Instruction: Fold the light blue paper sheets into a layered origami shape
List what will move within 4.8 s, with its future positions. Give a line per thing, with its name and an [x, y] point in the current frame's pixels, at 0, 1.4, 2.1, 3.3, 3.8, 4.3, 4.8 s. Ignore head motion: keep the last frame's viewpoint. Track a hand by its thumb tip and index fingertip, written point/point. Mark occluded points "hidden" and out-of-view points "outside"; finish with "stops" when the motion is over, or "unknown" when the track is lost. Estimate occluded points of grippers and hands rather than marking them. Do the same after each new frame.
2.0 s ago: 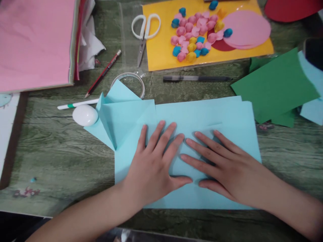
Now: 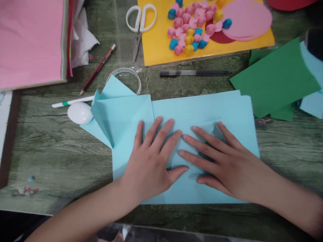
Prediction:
left hand: [188, 167]/[181, 134] [190, 176]/[180, 133] stops

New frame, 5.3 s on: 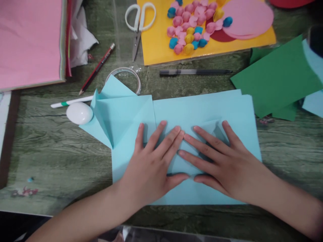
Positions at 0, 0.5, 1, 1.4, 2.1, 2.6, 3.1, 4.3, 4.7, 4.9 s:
right hand: [193, 176]/[179, 154] [193, 179]/[179, 154] [194, 173]/[179, 154] [194, 171]/[180, 153] [186, 169]/[187, 152] [189, 163]/[195, 146] [190, 170]/[185, 155] [192, 173]/[184, 153] [192, 171]/[184, 153] [193, 171]/[184, 153]

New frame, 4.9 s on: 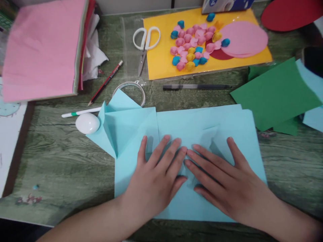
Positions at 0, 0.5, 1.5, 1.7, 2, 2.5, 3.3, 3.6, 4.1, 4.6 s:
left hand: [187, 176]/[186, 150] [189, 177]/[186, 149] [194, 185]/[186, 149] [193, 184]/[186, 149] unknown
right hand: [196, 184]/[187, 165] [208, 173]/[188, 164] [218, 193]/[194, 175] [225, 185]/[201, 168] [214, 185]/[191, 169] [231, 165]/[210, 148] [240, 141]/[221, 125] [233, 159]/[212, 139] [232, 155]/[210, 143] [238, 142]/[218, 129]

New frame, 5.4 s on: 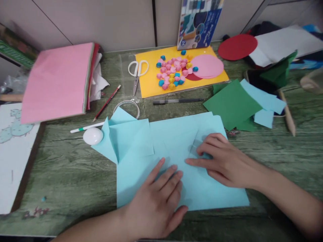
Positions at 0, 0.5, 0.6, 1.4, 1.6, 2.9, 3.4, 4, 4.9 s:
small light blue paper folded into a triangle: [181, 151] [183, 151] [182, 151] [173, 148] [175, 149] [183, 173] [182, 173] [182, 164] [181, 164]
left hand: [186, 208]/[184, 187] [186, 209]/[185, 187] [184, 206]/[184, 188] [185, 216]/[186, 194] [185, 214]/[185, 202] [177, 177]/[176, 154] [178, 184]/[177, 155] [175, 175]/[175, 152] [162, 173]/[177, 157]
right hand: [205, 166]/[185, 162] [212, 135]/[197, 131] [211, 133]/[198, 128] [183, 140]/[178, 122] [182, 135]/[180, 121] unknown

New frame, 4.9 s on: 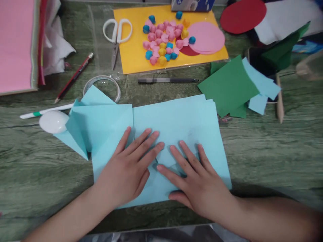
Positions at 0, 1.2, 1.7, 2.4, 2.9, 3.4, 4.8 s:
left hand: [147, 164]/[164, 146] [146, 169]/[166, 153] [150, 169]/[167, 152] [148, 168]/[165, 151] [141, 163]/[161, 146] [139, 162]/[161, 145] [136, 168]/[163, 155]
right hand: [167, 196]/[156, 166] [167, 200]/[168, 164] [167, 198]/[166, 163] unknown

